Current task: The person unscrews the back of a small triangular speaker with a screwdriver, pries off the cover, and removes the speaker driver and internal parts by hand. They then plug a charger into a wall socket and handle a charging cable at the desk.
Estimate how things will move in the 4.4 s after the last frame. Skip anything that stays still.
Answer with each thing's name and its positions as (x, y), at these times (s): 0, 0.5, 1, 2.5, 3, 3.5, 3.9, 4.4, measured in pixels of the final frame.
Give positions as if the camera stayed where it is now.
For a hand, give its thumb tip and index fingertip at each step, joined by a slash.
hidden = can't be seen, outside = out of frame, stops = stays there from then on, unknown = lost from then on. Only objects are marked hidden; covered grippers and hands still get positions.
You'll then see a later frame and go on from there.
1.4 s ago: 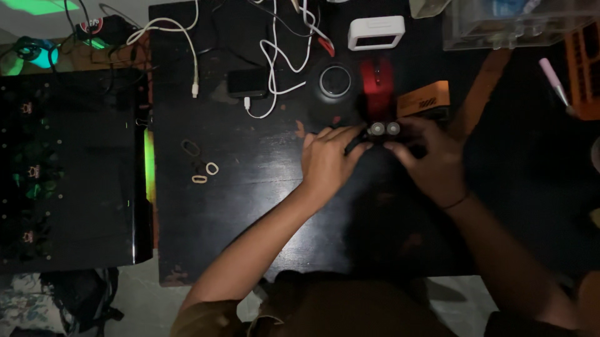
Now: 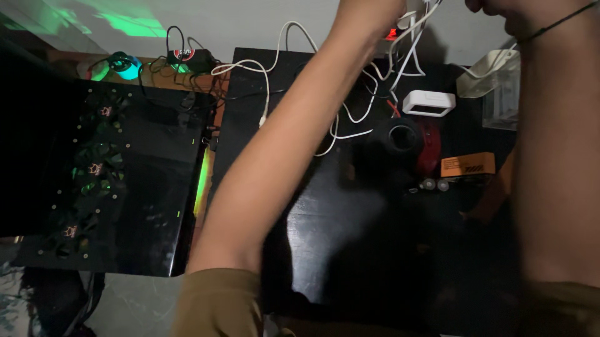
white charger plug: hidden hidden (454, 24) (384, 311) (539, 277) (409, 229) (411, 270) (383, 273)
off-white charging cable: (281, 37) (281, 37) (291, 39) (351, 112) (331, 188) (337, 204) (317, 190) (328, 189)

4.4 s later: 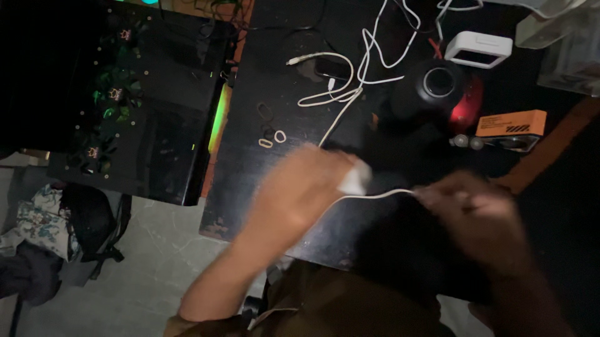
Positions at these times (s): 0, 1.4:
white charger plug: (354, 180) (273, 65)
off-white charging cable: (333, 129) (315, 160)
left hand: (343, 195)/(349, 175) (396, 201)/(401, 182)
right hand: (431, 196)/(428, 201) (398, 200)/(405, 179)

